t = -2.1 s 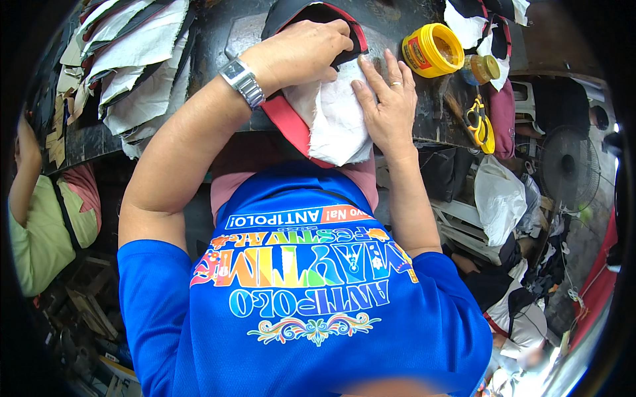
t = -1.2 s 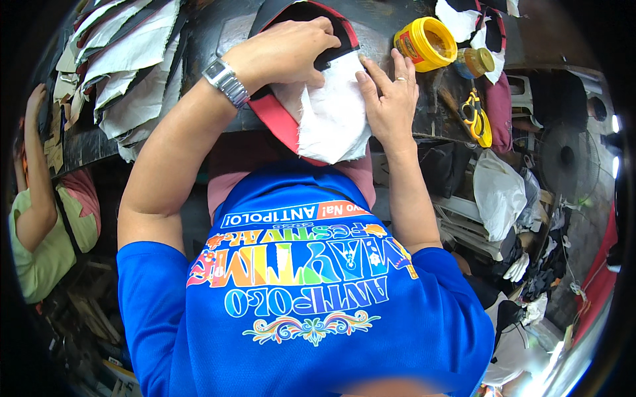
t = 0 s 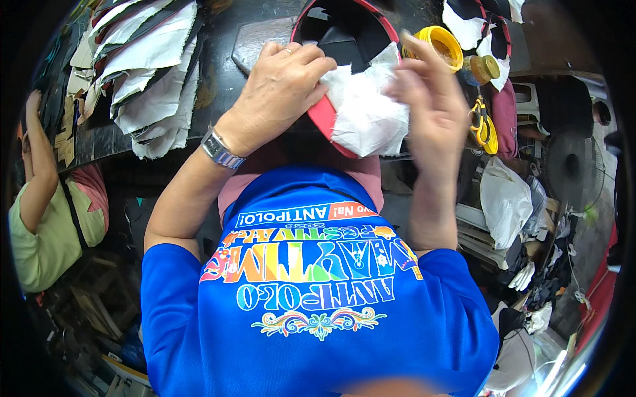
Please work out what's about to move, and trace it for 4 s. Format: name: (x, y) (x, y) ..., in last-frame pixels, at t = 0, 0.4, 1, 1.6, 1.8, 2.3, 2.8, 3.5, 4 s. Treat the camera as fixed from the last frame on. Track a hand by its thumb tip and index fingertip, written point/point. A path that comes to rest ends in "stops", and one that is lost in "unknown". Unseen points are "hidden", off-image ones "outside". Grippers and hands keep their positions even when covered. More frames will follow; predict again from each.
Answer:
black and red shoe upper with white lining: (351, 74) (350, 74) (337, 59) (324, 60) stops
left hand: (322, 86)/(331, 67) (334, 82)/(361, 69) (302, 77)/(308, 66) (280, 88)/(280, 84) (281, 96)/(281, 89) (275, 99)/(277, 91) (264, 82)/(263, 73) (274, 90)/(269, 78) (264, 83)/(265, 68)
right hand: (396, 84)/(404, 46) (366, 105)/(398, 49) (343, 79)/(349, 19) (335, 100)/(343, 41) (334, 103)/(325, 55) (305, 118)/(298, 86) (305, 115)/(280, 93) (315, 121)/(297, 99) (275, 144)/(273, 113)

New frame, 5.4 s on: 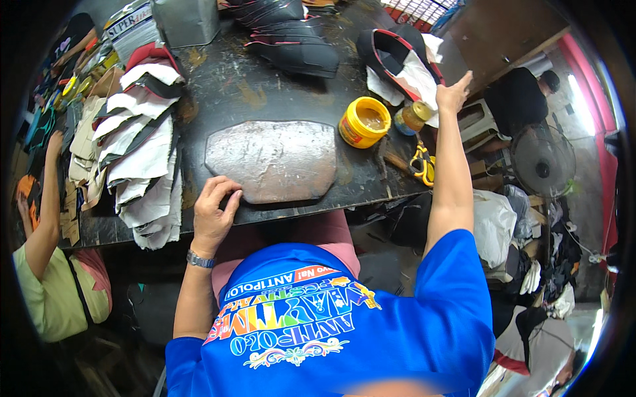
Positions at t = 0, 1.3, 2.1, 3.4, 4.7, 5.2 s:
black and red shoe upper with white lining: hidden (236, 2) (236, 2) outside (270, 168) (276, 173)
left hand: (237, 194)/(236, 187) (242, 196)/(240, 191) (247, 196)/(243, 192) (237, 192)/(232, 181) (240, 190)/(238, 181) (255, 190)/(251, 182)
right hand: (444, 86)/(472, 72) (269, 19)/outside (208, 45)/(227, 25) outside (292, 168)/(297, 116) (315, 161)/(306, 128)

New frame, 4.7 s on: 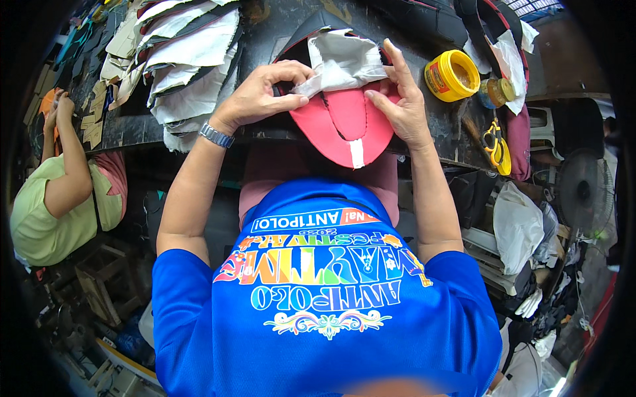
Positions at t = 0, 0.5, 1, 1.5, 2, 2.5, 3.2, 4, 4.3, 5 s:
black and red shoe upper with white lining: (340, 89) (345, 96) (347, 103) (346, 105) (353, 106) stops
left hand: (305, 102)/(304, 92) (319, 108)/(317, 98) (317, 181)/(324, 141) (343, 120)/(371, 95) (349, 155)/(382, 102) (349, 154)/(385, 105) (348, 152)/(385, 105) (347, 152)/(385, 103) (347, 147)/(370, 104) (343, 151)/(368, 107)
right hand: (367, 95)/(388, 43) (396, 95)/(393, 60) (379, 111)/(406, 54) (386, 131)/(427, 76) (404, 114)/(433, 73) (401, 99)/(427, 65) (453, 55)/(465, 80) (386, 122)/(401, 96) (385, 125)/(388, 102) (409, 118)/(418, 100)

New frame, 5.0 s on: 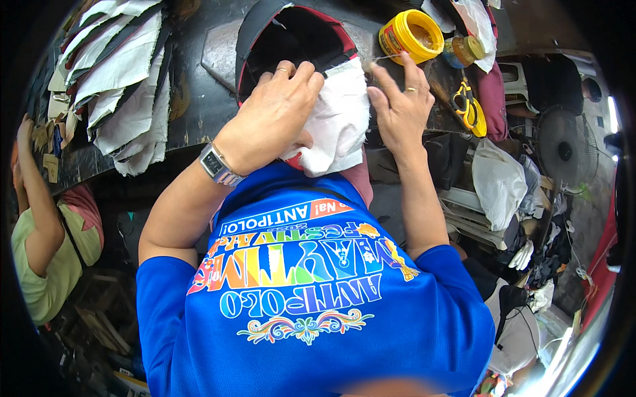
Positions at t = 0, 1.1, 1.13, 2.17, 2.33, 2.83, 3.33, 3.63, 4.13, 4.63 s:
black and red shoe upper with white lining: (303, 81) (313, 50) (314, 50) (303, 67) stops
left hand: (299, 137)/(318, 84) (308, 102)/(321, 71) (312, 105)/(323, 68) (273, 102)/(262, 87) (270, 97)/(259, 94) (265, 100)/(254, 100) (262, 99)/(252, 97) (241, 98)/(247, 70) (240, 89)/(247, 71) (246, 93)/(252, 75)
right hand: (367, 89)/(376, 67) (440, 40)/(450, 58) (439, 51)/(451, 73) (303, 98)/(297, 80) (301, 103)/(298, 87) (289, 105)/(288, 87) (282, 119)/(281, 87) (276, 129)/(265, 99) (271, 166)/(261, 140) (274, 133)/(272, 98)

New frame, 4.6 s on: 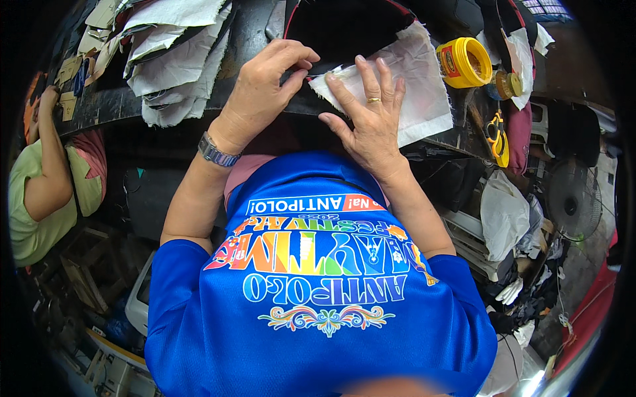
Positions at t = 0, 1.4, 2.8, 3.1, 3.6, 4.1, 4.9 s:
black and red shoe upper with white lining: (364, 62) (525, 40) (530, 44) stops
black and red shoe upper with white lining: hidden hidden outside outside outside (351, 71) (347, 79)
left hand: (303, 71)/(315, 56) (295, 81)/(302, 74) (303, 81)/(307, 74) (302, 78)/(305, 72) (292, 74)/(296, 58) (307, 58)/(278, 19) (309, 62)/(281, 20)
right hand: (318, 118)/(326, 84) (528, 56)/(559, 70) unknown

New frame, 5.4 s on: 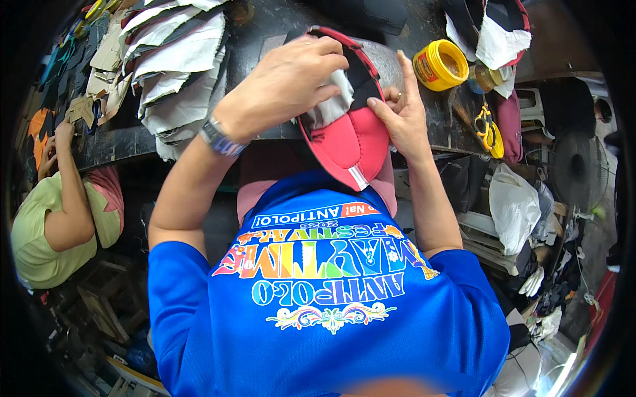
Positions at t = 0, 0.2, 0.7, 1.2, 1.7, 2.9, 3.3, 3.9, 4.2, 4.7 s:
black and red shoe upper with white lining: (343, 109) (341, 103) (340, 92) (348, 101) (327, 108) (330, 99) (333, 103) (345, 102) (342, 101) (346, 97)
left hand: (332, 85)/(345, 63) (311, 94)/(305, 75) (370, 159)/(367, 149) (339, 120)/(349, 93) (289, 115)/(313, 95) (329, 137)/(332, 111) (324, 98)/(340, 91) (337, 107)/(352, 91) (346, 115)/(356, 102) (356, 122)/(373, 91)
right hand: (368, 103)/(401, 53) (373, 92)/(405, 47) (373, 96)/(389, 57) (356, 110)/(376, 60) (360, 106)/(371, 63) (363, 97)/(377, 60) (351, 146)/(364, 104) (373, 105)/(404, 66) (381, 99)/(394, 62) (441, 52)/(448, 54)

